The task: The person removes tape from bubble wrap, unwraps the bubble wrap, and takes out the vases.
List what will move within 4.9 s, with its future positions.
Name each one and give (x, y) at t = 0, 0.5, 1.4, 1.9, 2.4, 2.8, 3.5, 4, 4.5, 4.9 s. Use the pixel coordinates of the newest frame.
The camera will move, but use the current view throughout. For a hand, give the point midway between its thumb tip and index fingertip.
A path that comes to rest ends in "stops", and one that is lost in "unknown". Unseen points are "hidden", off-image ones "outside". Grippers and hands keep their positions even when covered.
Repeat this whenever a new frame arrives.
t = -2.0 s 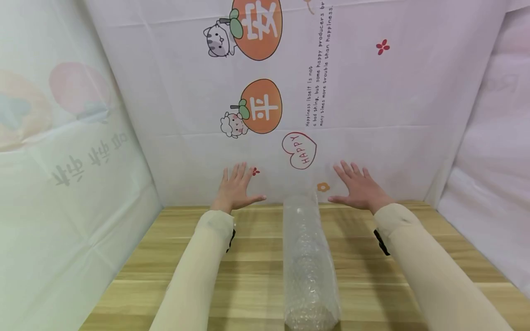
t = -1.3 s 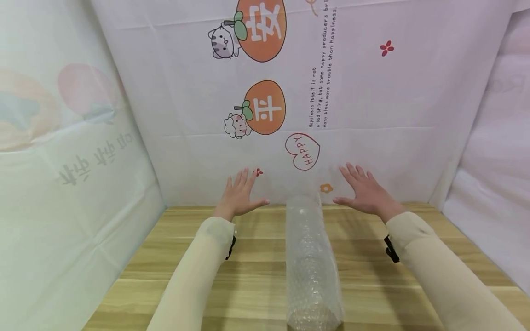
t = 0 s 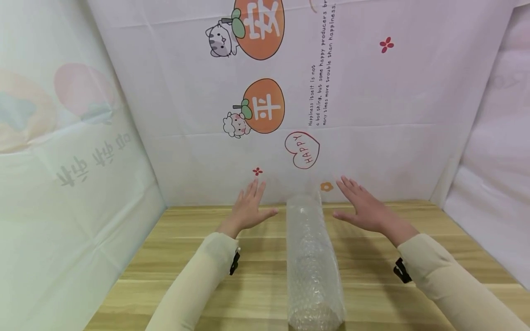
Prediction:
left hand: (276, 194) (281, 201) (294, 216) (299, 221) (303, 224) stops
right hand: (341, 198) (343, 203) (342, 219) (341, 228) (338, 234) (336, 241) (337, 240) (333, 240) stops

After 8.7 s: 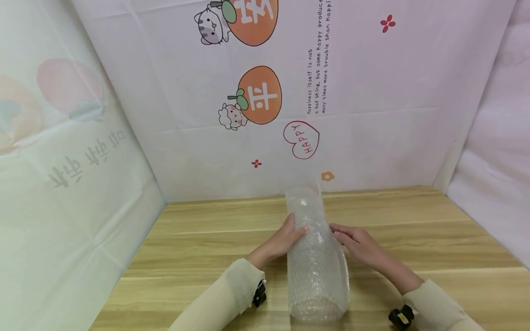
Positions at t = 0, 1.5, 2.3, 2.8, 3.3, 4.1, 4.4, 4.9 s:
right hand: (337, 228) (327, 217) (329, 218) (328, 219) (330, 218) (332, 210) (329, 206) (326, 206)

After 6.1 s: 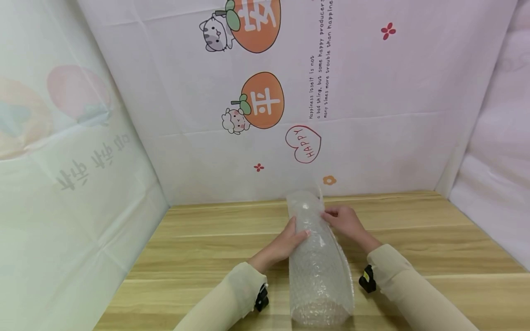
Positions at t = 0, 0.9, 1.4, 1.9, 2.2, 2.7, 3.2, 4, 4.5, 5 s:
right hand: (327, 214) (330, 213) (331, 211) (332, 204) (330, 199) (326, 198) (324, 200) (325, 203) (329, 207) (330, 206)

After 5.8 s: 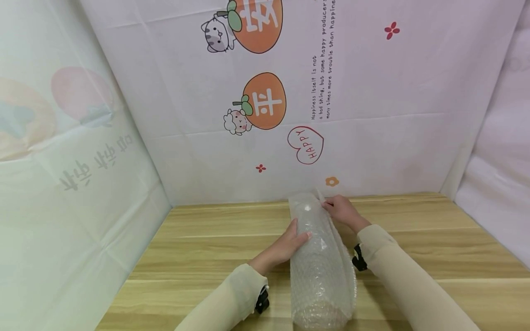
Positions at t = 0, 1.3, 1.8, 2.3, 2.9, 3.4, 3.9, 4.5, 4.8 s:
right hand: (331, 209) (334, 210) (335, 211) (342, 220) (349, 221) (355, 226) (356, 236) (355, 230) (352, 232)

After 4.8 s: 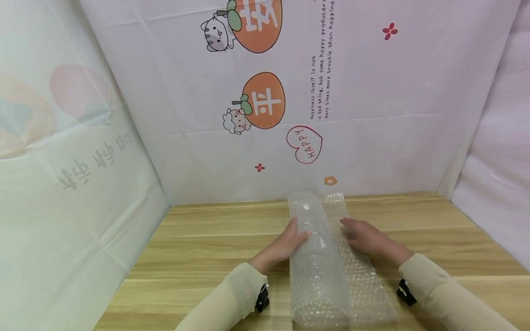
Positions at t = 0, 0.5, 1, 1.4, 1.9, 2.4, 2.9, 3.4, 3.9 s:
right hand: (350, 231) (347, 238) (344, 240) stops

